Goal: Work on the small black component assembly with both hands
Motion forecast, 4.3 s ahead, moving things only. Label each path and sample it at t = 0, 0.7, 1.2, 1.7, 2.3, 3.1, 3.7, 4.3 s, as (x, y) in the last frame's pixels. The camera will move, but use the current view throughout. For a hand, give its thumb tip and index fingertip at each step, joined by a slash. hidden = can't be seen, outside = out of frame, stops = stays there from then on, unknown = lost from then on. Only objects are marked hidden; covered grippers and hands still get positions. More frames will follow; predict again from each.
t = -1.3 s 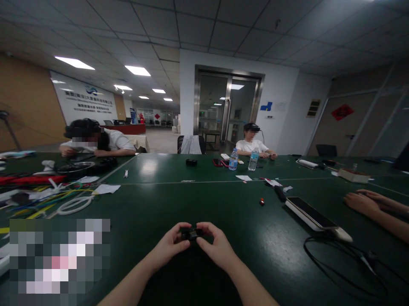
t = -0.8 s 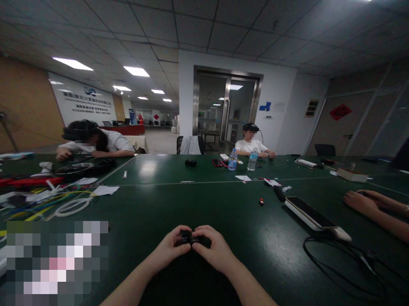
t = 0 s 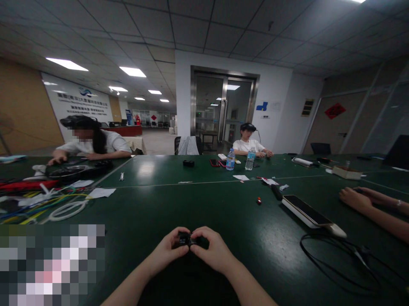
tiny silver metal piece: (192, 241) (200, 225) (222, 214) (205, 220) hidden hidden hidden hidden
left hand: (188, 248)/(190, 235) (187, 243)/(188, 229) (186, 244)/(186, 226) (187, 244)/(187, 227) (188, 246)/(189, 231) (190, 236)/(188, 235) (185, 235)/(188, 230) (188, 249)/(188, 232)
right hand: (192, 248)/(190, 241) (200, 228)/(200, 222) (226, 212)/(220, 209) (205, 223)/(205, 217) (192, 247)/(188, 238) (192, 250)/(188, 233) (194, 245)/(189, 236) (195, 245)/(190, 232)

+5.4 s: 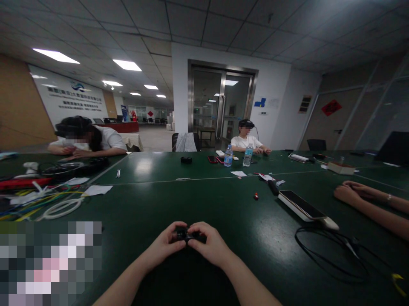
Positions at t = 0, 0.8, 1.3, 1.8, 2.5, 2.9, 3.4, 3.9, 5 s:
tiny silver metal piece: hidden (203, 214) (228, 204) (191, 226) hidden hidden hidden hidden hidden
right hand: (190, 243)/(187, 233) (204, 217)/(204, 211) (230, 205)/(228, 199) (192, 233)/(189, 225) (191, 241)/(188, 223) (192, 236)/(190, 224) (192, 235)/(190, 226) (192, 234)/(190, 225) (191, 236)/(186, 229)

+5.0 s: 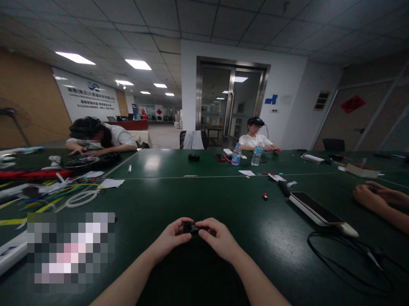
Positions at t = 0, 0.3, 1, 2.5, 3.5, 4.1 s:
tiny silver metal piece: hidden hidden hidden (200, 224) (216, 215) (219, 212)
right hand: (200, 232)/(195, 225) (200, 232)/(195, 225) (200, 233)/(196, 223) (201, 229)/(200, 223) (215, 219)/(213, 210) (218, 217)/(216, 208)

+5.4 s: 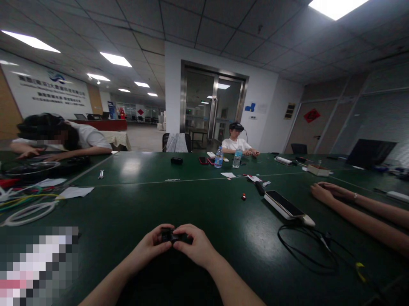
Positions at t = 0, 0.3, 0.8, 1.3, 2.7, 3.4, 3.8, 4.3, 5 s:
right hand: (175, 246)/(172, 234) (177, 245)/(174, 229) (177, 244)/(175, 228) (178, 244)/(176, 228) (179, 241)/(176, 228) (180, 238)/(177, 225) (179, 239)/(177, 225) (179, 240)/(176, 227) (179, 236)/(177, 226)

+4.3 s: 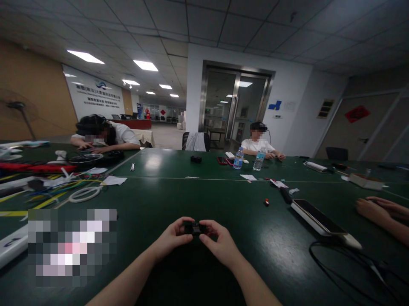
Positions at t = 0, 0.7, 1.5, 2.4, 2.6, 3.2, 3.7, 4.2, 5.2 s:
tiny silver metal piece: hidden hidden hidden hidden (201, 228) (216, 217) (208, 222) (200, 227) hidden
right hand: (201, 236)/(199, 224) (202, 233)/(199, 223) (201, 234)/(199, 224) (198, 241)/(195, 232) (202, 234)/(200, 227) (216, 220)/(214, 214) (222, 215)/(221, 212) (201, 232)/(200, 225) (200, 239)/(195, 226)

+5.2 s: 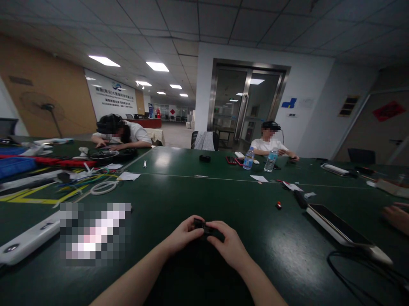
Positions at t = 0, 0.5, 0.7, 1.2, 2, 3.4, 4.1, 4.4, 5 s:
tiny silver metal piece: hidden hidden hidden hidden hidden hidden hidden (212, 227) (223, 219)
right hand: (211, 238)/(205, 225) (210, 240)/(206, 222) (210, 237)/(207, 222) (213, 231)/(210, 220) (210, 236)/(207, 227) (210, 237)/(207, 229) (210, 236)/(208, 228) (213, 233)/(211, 225) (225, 223)/(223, 214)

